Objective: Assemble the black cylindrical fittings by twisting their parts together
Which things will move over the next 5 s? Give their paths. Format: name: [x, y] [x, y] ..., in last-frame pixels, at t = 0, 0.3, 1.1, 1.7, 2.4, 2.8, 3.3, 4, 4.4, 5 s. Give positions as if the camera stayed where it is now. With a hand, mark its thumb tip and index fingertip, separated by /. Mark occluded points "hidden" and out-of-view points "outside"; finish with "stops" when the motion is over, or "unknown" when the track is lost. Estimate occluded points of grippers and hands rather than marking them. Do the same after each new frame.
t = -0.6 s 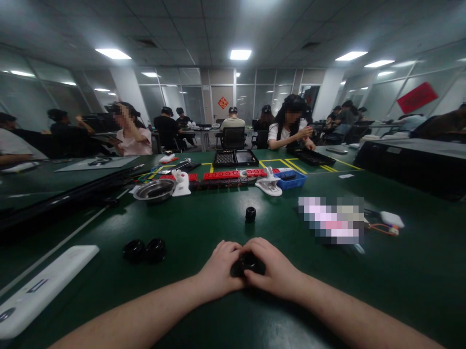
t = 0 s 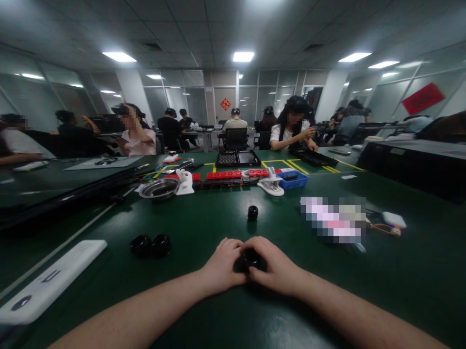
right hand: [254, 270]/[243, 253] [247, 271]/[243, 249] [256, 270]/[241, 249] [253, 270]/[241, 244] [249, 270]/[244, 237] [256, 270]/[241, 241] stops

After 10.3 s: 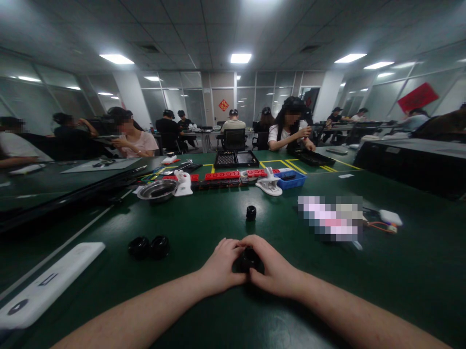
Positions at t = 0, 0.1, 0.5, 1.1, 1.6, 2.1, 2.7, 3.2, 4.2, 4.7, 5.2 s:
right hand: [256, 270]/[239, 247] [258, 269]/[241, 244] [249, 269]/[240, 245] [249, 267]/[240, 246] [246, 270]/[241, 245] [253, 270]/[239, 247] [249, 270]/[239, 243] [246, 271]/[240, 241] [248, 270]/[239, 245] [246, 273]/[241, 238] [253, 269]/[241, 237]

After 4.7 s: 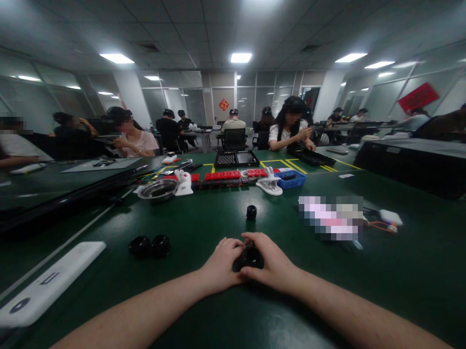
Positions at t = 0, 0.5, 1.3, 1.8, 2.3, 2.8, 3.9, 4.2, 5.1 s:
right hand: [246, 272]/[242, 237] [253, 268]/[242, 237] [257, 270]/[239, 246] [246, 267]/[243, 239] [250, 268]/[240, 243] [246, 266]/[242, 241] [251, 269]/[240, 245] [246, 265]/[243, 239] [248, 265]/[242, 241]

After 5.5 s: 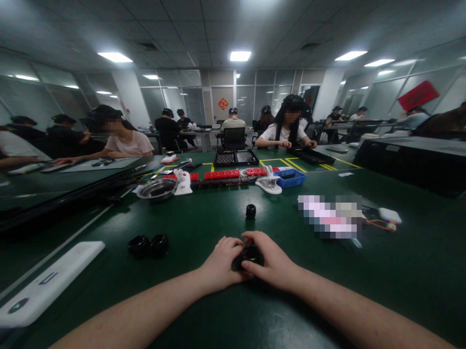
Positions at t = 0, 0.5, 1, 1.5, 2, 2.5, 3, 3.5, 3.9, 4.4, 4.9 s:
right hand: [247, 264]/[242, 238] [255, 267]/[239, 245] [248, 262]/[243, 240] [246, 260]/[244, 238] [253, 265]/[240, 243] [253, 266]/[240, 242] [247, 265]/[243, 238] [248, 264]/[243, 234] [257, 268]/[241, 237] [250, 266]/[241, 239] [247, 268]/[241, 238]

